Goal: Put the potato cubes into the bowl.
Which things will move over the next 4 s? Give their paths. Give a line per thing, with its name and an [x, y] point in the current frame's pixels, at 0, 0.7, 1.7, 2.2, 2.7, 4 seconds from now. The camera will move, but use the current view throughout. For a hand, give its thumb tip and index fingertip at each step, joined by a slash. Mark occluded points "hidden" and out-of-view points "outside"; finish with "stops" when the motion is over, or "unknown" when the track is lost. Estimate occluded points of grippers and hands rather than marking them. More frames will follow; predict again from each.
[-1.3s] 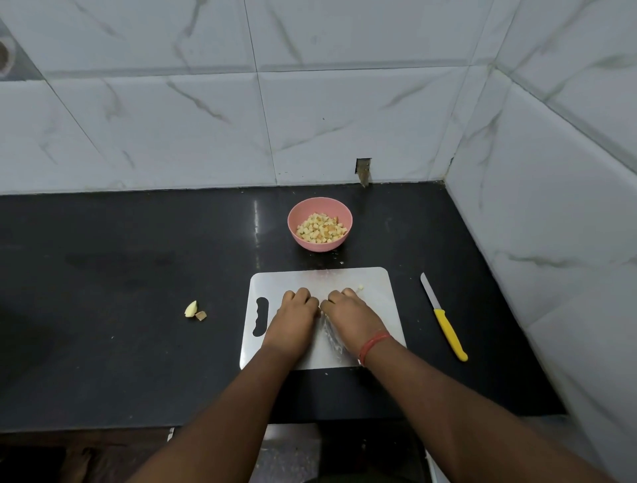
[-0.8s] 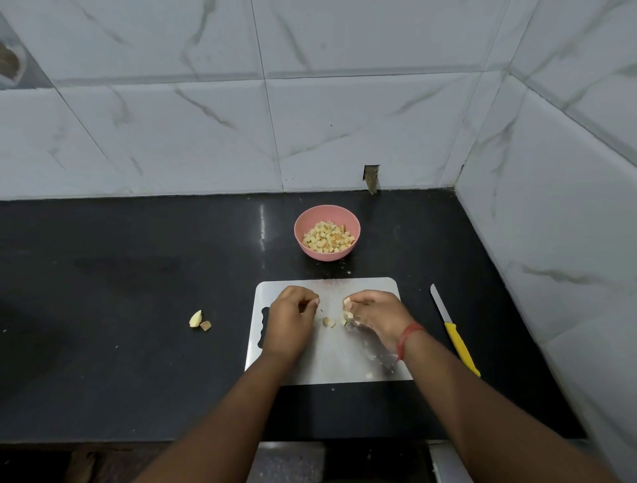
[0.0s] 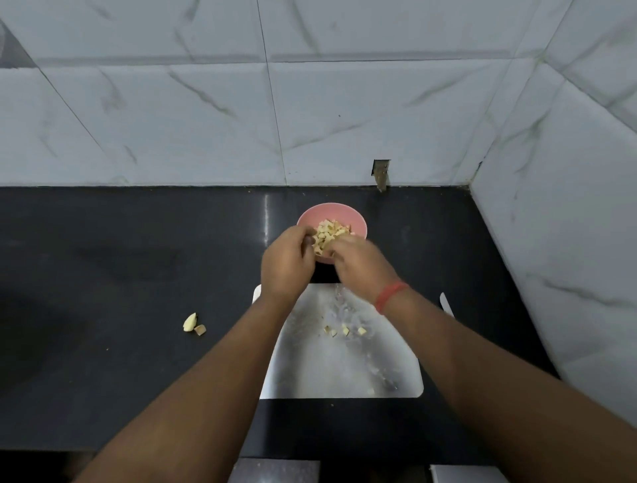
small bunch of potato cubes: [344, 331] [344, 331] [355, 365] [350, 309] [346, 253] hidden
left hand: [304, 240]/[314, 235] [328, 337]/[332, 319] [335, 342]/[341, 342] [330, 336]/[343, 322] [333, 332]/[339, 325] [312, 315]/[307, 324]
right hand: [341, 256]/[328, 256] [381, 320]/[361, 294] [382, 378]/[369, 373] [369, 366]/[356, 364] [350, 255]/[342, 245] [375, 356]/[373, 359]

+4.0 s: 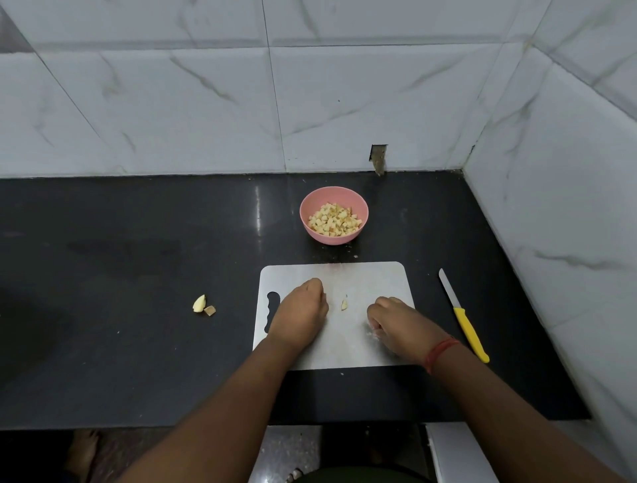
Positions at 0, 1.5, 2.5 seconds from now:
left hand: [319, 292]/[314, 300] [323, 287]/[327, 287] [311, 236]/[323, 218]
right hand: [381, 328]/[380, 330] [347, 309]/[337, 309] [349, 212]/[339, 209]

